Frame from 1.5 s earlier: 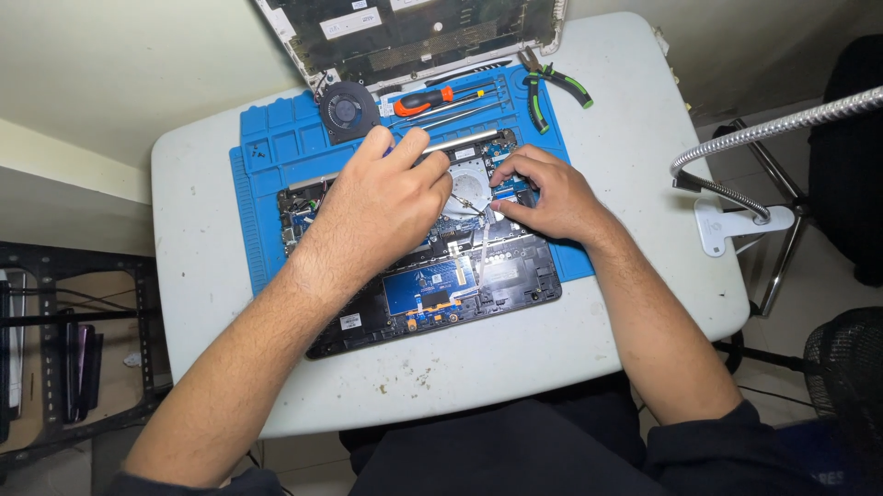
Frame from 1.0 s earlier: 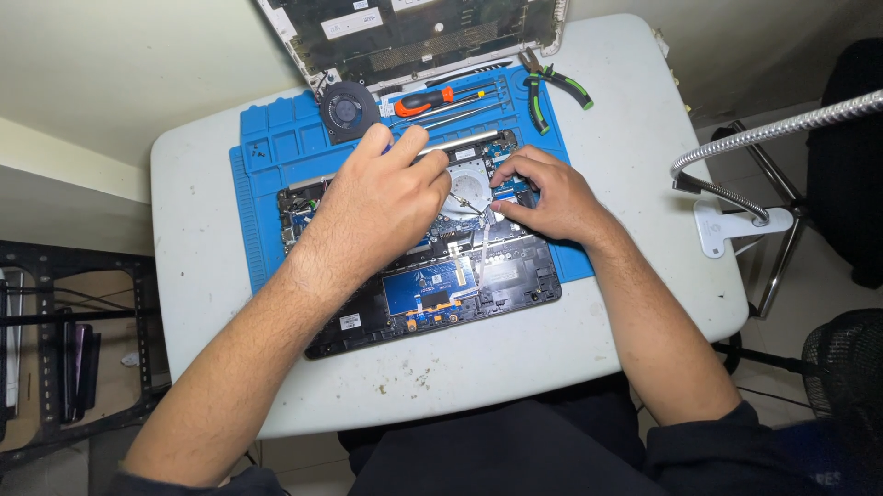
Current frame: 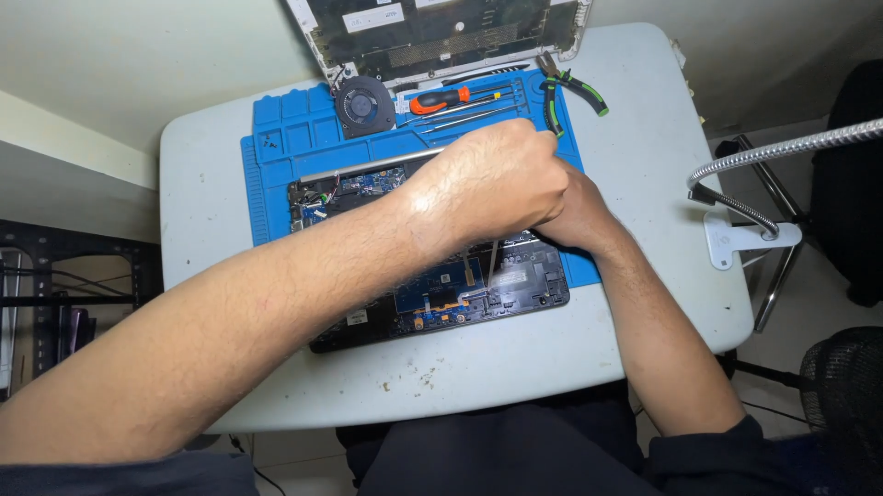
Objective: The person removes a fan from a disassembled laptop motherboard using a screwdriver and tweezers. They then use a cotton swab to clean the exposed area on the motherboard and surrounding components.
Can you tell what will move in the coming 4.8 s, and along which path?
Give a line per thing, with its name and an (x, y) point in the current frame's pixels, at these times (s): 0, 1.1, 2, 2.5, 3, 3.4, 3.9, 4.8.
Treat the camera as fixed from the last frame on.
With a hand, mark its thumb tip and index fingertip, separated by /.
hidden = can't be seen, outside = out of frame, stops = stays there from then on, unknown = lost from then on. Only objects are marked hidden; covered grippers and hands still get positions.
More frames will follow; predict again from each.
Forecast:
thin screwdriver with yellowish tape on its shaft: hidden hidden hidden hidden hidden hidden (390, 159) (442, 211)
left hand: (529, 178)/(514, 200) (513, 154)/(506, 172) (531, 157)/(521, 170) (510, 146)/(514, 165) (523, 151)/(518, 161) (521, 156)/(512, 164) (401, 151)/(384, 147) (401, 219)/(390, 216)
right hand: (506, 214)/(521, 193) (507, 208)/(514, 178) (510, 205)/(513, 181) (510, 203)/(509, 177) (511, 204)/(511, 181) (509, 203)/(508, 183) (509, 191)/(509, 182) (499, 185)/(497, 171)

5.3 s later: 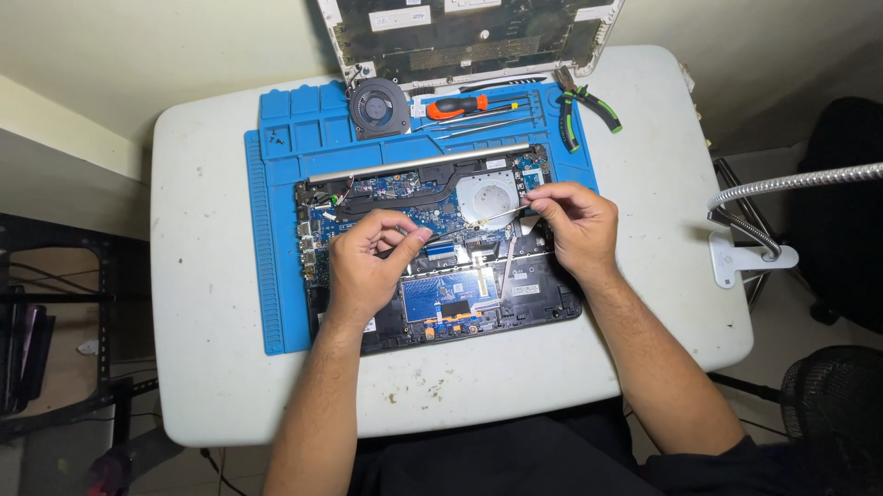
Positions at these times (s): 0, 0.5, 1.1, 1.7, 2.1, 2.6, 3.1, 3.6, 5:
thin screwdriver with yellowish tape on its shaft: (466, 229) (470, 229) (476, 233) (426, 200) (381, 181) (408, 179) (405, 180) hidden hidden
left hand: (426, 233)/(416, 232) (434, 232)/(426, 233) (438, 235)/(432, 237) (377, 217)/(371, 214) (326, 202)/(332, 199) (367, 183)/(365, 181) (364, 183)/(363, 180) (423, 152)/(426, 168) (443, 119)/(444, 129)
right hand: (529, 197)/(531, 192) (499, 225)/(500, 226) (489, 230)/(496, 223) (489, 232)/(504, 193) (488, 234)/(495, 216) stops

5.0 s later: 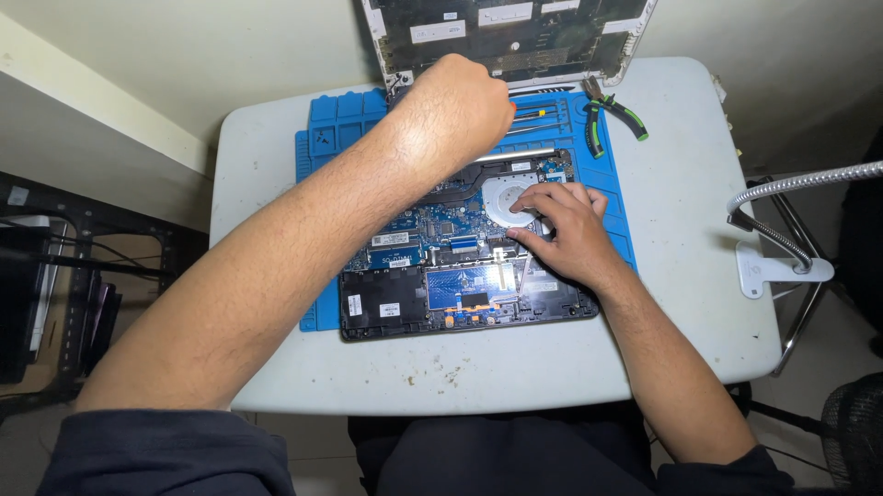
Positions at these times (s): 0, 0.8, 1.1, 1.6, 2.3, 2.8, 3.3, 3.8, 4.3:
thin screwdriver with yellowish tape on its shaft: hidden hidden hidden hidden (448, 161) (429, 164) (432, 166) hidden hidden
left hand: (470, 118)/(471, 127) (457, 130)/(459, 136) (473, 131)/(459, 142) (468, 131)/(456, 145) (402, 124)/(404, 159) (395, 157)/(392, 151) (404, 159)/(400, 153) (428, 139)/(432, 153) (443, 137)/(447, 143)

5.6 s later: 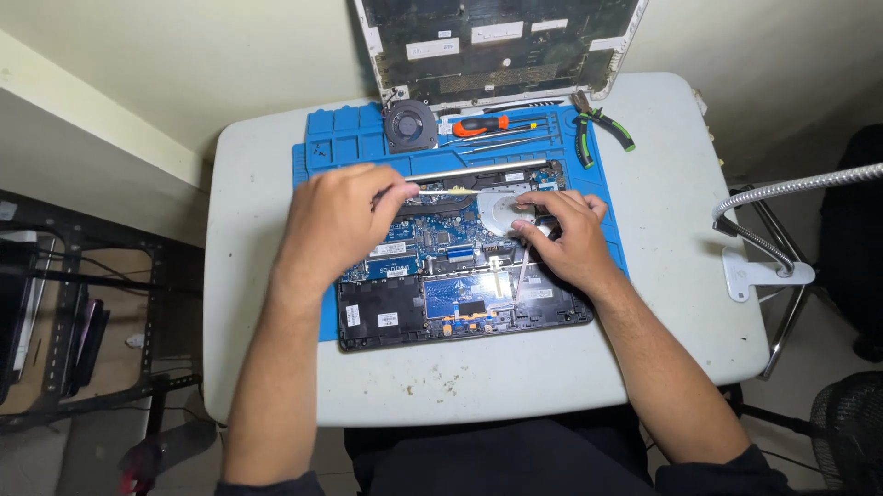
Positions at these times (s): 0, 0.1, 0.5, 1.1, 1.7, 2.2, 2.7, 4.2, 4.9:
thin screwdriver with yellowish tape on its shaft: (458, 192) (465, 203) (476, 221) (490, 224) (488, 234) (411, 193) (406, 217) (410, 214) hidden
left hand: (408, 183)/(403, 196) (415, 200)/(416, 212) (434, 222)/(434, 230) (464, 233)/(457, 228) (471, 237)/(468, 231) (377, 203)/(365, 194) (370, 209)/(371, 210) (378, 199)/(383, 205) (435, 183)/(416, 204)
right hand: (514, 226)/(518, 203) (522, 215)/(530, 194) (525, 213)/(526, 208) (509, 223)/(507, 223) (505, 229)/(505, 227) (508, 232)/(513, 214) (503, 245)/(505, 222) stops

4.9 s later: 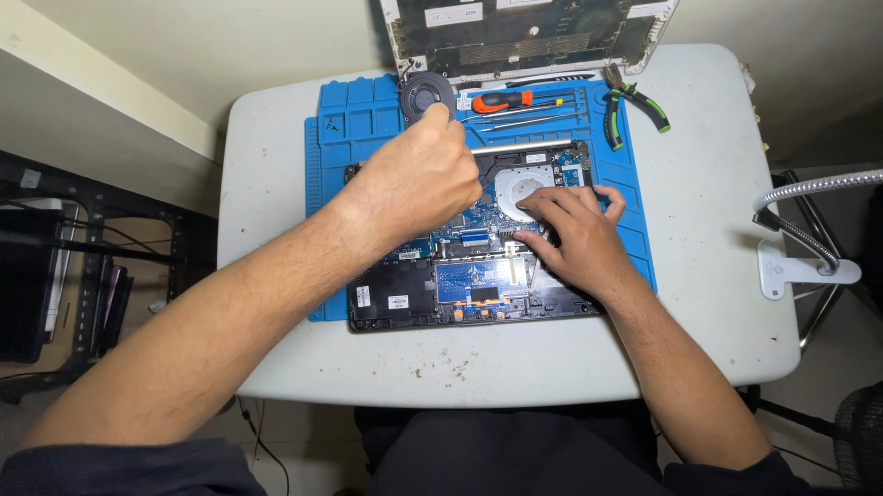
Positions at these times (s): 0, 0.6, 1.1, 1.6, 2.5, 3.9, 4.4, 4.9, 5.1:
thin screwdriver with yellowish tape on its shaft: hidden hidden hidden hidden hidden hidden hidden (485, 161) (488, 188)
left hand: (447, 164)/(427, 186) (445, 154)/(432, 171) (446, 156)/(438, 167) (452, 156)/(440, 168) (452, 159)/(442, 175) (451, 160)/(441, 175) (455, 158)/(443, 171) (427, 148)/(397, 159) (432, 183)/(426, 192)
right hand: (519, 233)/(523, 205) (519, 231)/(523, 206) (518, 232)/(522, 206) (519, 232)/(522, 206) (517, 232)/(522, 206) (518, 231)/(521, 206) (517, 231)/(522, 206) (533, 212)/(538, 187) (549, 204)/(557, 179)

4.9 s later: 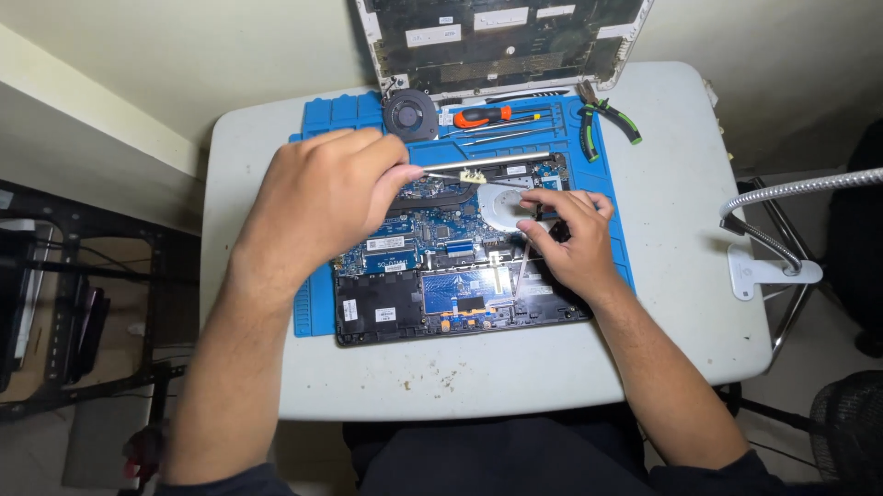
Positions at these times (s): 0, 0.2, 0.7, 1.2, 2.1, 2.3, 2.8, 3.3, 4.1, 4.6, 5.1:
thin screwdriver with yellowish tape on its shaft: (470, 176) (475, 202) (483, 216) (501, 227) (476, 212) (397, 190) (381, 208) (381, 206) hidden hidden hidden
left hand: (414, 165)/(385, 176) (420, 198)/(414, 207) (431, 216)/(427, 224) (473, 231)/(467, 228) (440, 224)/(432, 217) (351, 196)/(344, 187) (339, 193)/(340, 193) (330, 187)/(339, 193) (393, 181)/(385, 195) (387, 182)/(371, 203) (390, 173)/(380, 188)
right hand: (518, 223)/(522, 200) (533, 215)/(540, 191) (537, 207)/(538, 200) (520, 220)/(519, 217) (517, 230)/(528, 210) (514, 230)/(522, 210) (503, 244)/(509, 215) stops

